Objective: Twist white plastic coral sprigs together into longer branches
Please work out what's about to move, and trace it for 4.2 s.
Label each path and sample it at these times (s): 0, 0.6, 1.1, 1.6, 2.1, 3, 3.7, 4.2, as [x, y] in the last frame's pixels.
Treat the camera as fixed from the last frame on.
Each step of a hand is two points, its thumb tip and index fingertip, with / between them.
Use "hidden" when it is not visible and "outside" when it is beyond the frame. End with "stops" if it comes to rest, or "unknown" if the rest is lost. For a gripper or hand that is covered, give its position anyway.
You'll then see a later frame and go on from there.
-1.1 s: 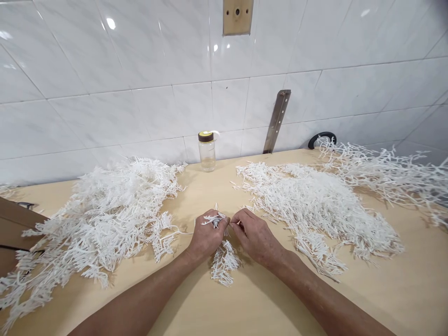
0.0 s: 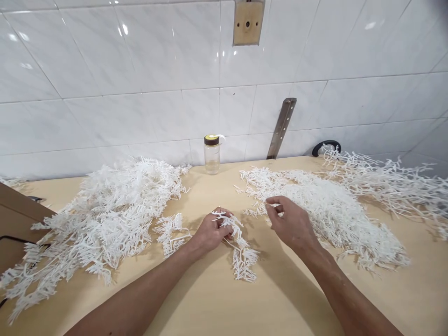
white plastic coral sprig: [236, 243] [239, 243] [238, 241] [218, 243] [219, 241] [222, 241] [224, 244] [224, 246]
left hand: [238, 229]/[232, 220] [239, 228]/[236, 223] [241, 223]/[234, 232] [235, 216]/[223, 228] [236, 218]/[229, 226] [231, 216]/[226, 224] [233, 218]/[229, 226] [236, 220]/[231, 229]
right hand: [267, 208]/[265, 205] [243, 226]/[245, 231] [248, 222]/[246, 226] [244, 219]/[242, 221] [244, 220]/[243, 225] [247, 217]/[247, 223] [243, 223]/[243, 225] [240, 222]/[241, 223]

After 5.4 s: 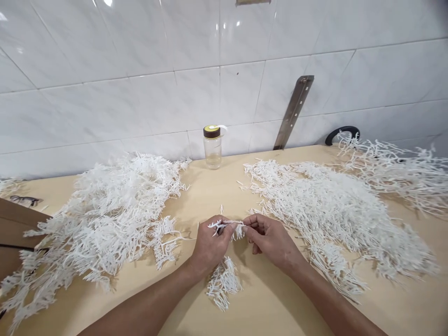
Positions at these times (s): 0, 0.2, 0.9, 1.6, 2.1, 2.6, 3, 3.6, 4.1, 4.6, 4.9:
white plastic coral sprig: [225, 249] [226, 249] [227, 250] [224, 250] [229, 253] [232, 251] [236, 250] [235, 249] [232, 245] stops
left hand: [236, 224]/[233, 232] [235, 224]/[232, 232] [239, 228]/[237, 231] [234, 224]/[231, 231] [241, 227]/[239, 231] [242, 221]/[238, 230] [244, 221]/[238, 231] [240, 221]/[236, 230] [230, 214]/[234, 223] [232, 217]/[233, 227] [232, 219]/[232, 230]
right hand: [242, 228]/[243, 230] [243, 227]/[241, 228] [243, 226]/[245, 233] [243, 226]/[241, 234] [245, 223]/[245, 235] [247, 223]/[247, 234] [250, 224]/[247, 231] [257, 225]/[259, 229] [256, 215]/[255, 225] [244, 222]/[241, 225] [240, 226]/[238, 229]

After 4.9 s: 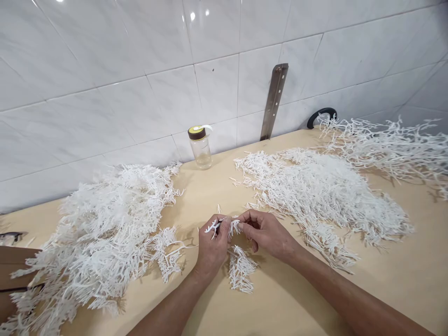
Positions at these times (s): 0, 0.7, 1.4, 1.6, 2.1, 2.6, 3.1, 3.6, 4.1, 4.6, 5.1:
white plastic coral sprig: [234, 245] [233, 249] [232, 243] [231, 244] [232, 243] [233, 244] [233, 244] [236, 248] [229, 238] [228, 239] [233, 241]
left hand: [230, 219]/[232, 229] [233, 225]/[233, 232] [228, 215]/[227, 222] [227, 215]/[228, 220] [229, 218]/[230, 223] [231, 220]/[233, 225] [232, 223]/[233, 224] [235, 225]/[235, 232] [224, 214]/[225, 222] [224, 213]/[225, 222] [230, 217]/[230, 225]
right hand: [238, 224]/[237, 227] [243, 224]/[242, 229] [250, 210]/[247, 215] [250, 209]/[251, 210] [235, 225]/[234, 227] [234, 225]/[236, 229] [237, 225]/[238, 231] [238, 223]/[240, 230] [261, 206]/[259, 203] [246, 217]/[242, 214] [234, 227]/[234, 230]

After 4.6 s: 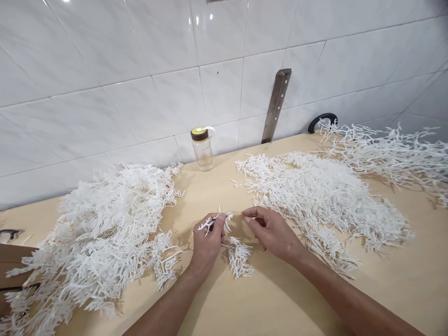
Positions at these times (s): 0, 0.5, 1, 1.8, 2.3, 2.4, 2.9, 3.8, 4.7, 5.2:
white plastic coral sprig: [230, 241] [235, 244] [236, 246] [236, 247] [238, 249] [238, 248] [235, 251] [236, 248] [238, 250] [242, 250]
left hand: [226, 215]/[227, 224] [232, 219]/[231, 227] [232, 220]/[232, 230] [232, 219]/[230, 232] [236, 228]/[236, 235] [237, 229]/[236, 235] [230, 216]/[229, 229] [237, 223]/[234, 229] [236, 228]/[235, 233] [239, 227]/[236, 234]
right hand: [247, 219]/[244, 217] [235, 229]/[236, 232] [236, 229]/[238, 234] [233, 229]/[238, 236] [240, 231]/[241, 235] [243, 227]/[242, 231] [260, 205]/[260, 207] [238, 230]/[239, 234] [238, 231]/[239, 235] [243, 226]/[244, 230]

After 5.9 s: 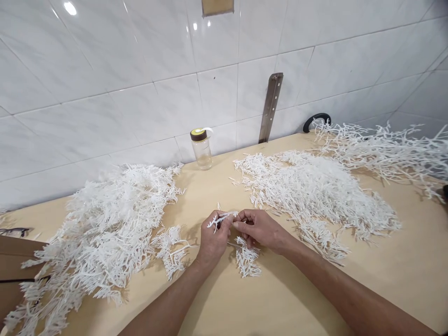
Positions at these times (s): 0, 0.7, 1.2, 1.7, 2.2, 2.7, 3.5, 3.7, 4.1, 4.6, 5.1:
white plastic coral sprig: [236, 240] [236, 241] [227, 235] [225, 220] [227, 217] [226, 231] [226, 222] [228, 216] [229, 213] [228, 215] [228, 217]
left hand: [232, 216]/[230, 225] [232, 220]/[232, 226] [221, 210]/[219, 218] [219, 201]/[218, 207] [220, 199]/[218, 206] [225, 206]/[219, 213] [222, 203]/[215, 201] [219, 202]/[209, 194] [220, 205]/[218, 206] [237, 208]/[232, 215] [240, 218]/[238, 217]
right hand: [234, 223]/[237, 228] [235, 224]/[240, 231] [232, 235]/[233, 243] [262, 204]/[259, 208] [265, 197]/[259, 194] [234, 205]/[228, 194] [235, 211]/[233, 213] [238, 204]/[237, 206] [240, 200]/[239, 201] [241, 203]/[238, 200] [240, 206]/[239, 202]

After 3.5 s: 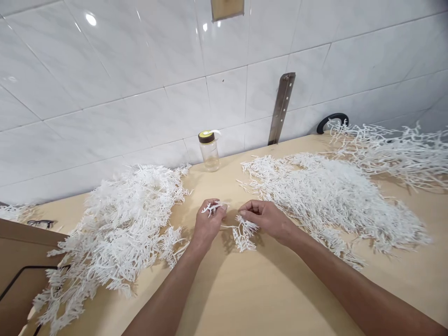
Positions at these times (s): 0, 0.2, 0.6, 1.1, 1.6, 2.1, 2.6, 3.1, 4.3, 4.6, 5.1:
white plastic coral sprig: [232, 225] [234, 219] [235, 216] [234, 218] [234, 220] [233, 217] [231, 218] [238, 218] [237, 224] stops
left hand: [228, 206]/[221, 203] [226, 205]/[215, 196] [226, 208]/[225, 209] [243, 211]/[238, 218] [246, 222]/[245, 221] [242, 211]/[237, 217] [243, 213]/[239, 218] [247, 215]/[243, 225] [253, 226]/[244, 232] stops
right hand: [241, 214]/[240, 216] [245, 207]/[244, 210] [247, 204]/[246, 204] [247, 207]/[245, 203] [247, 209]/[245, 206] [247, 211]/[245, 206] [249, 214]/[245, 212] [250, 210]/[244, 215] [252, 225]/[258, 233] [254, 223]/[254, 231] [252, 222]/[254, 230]

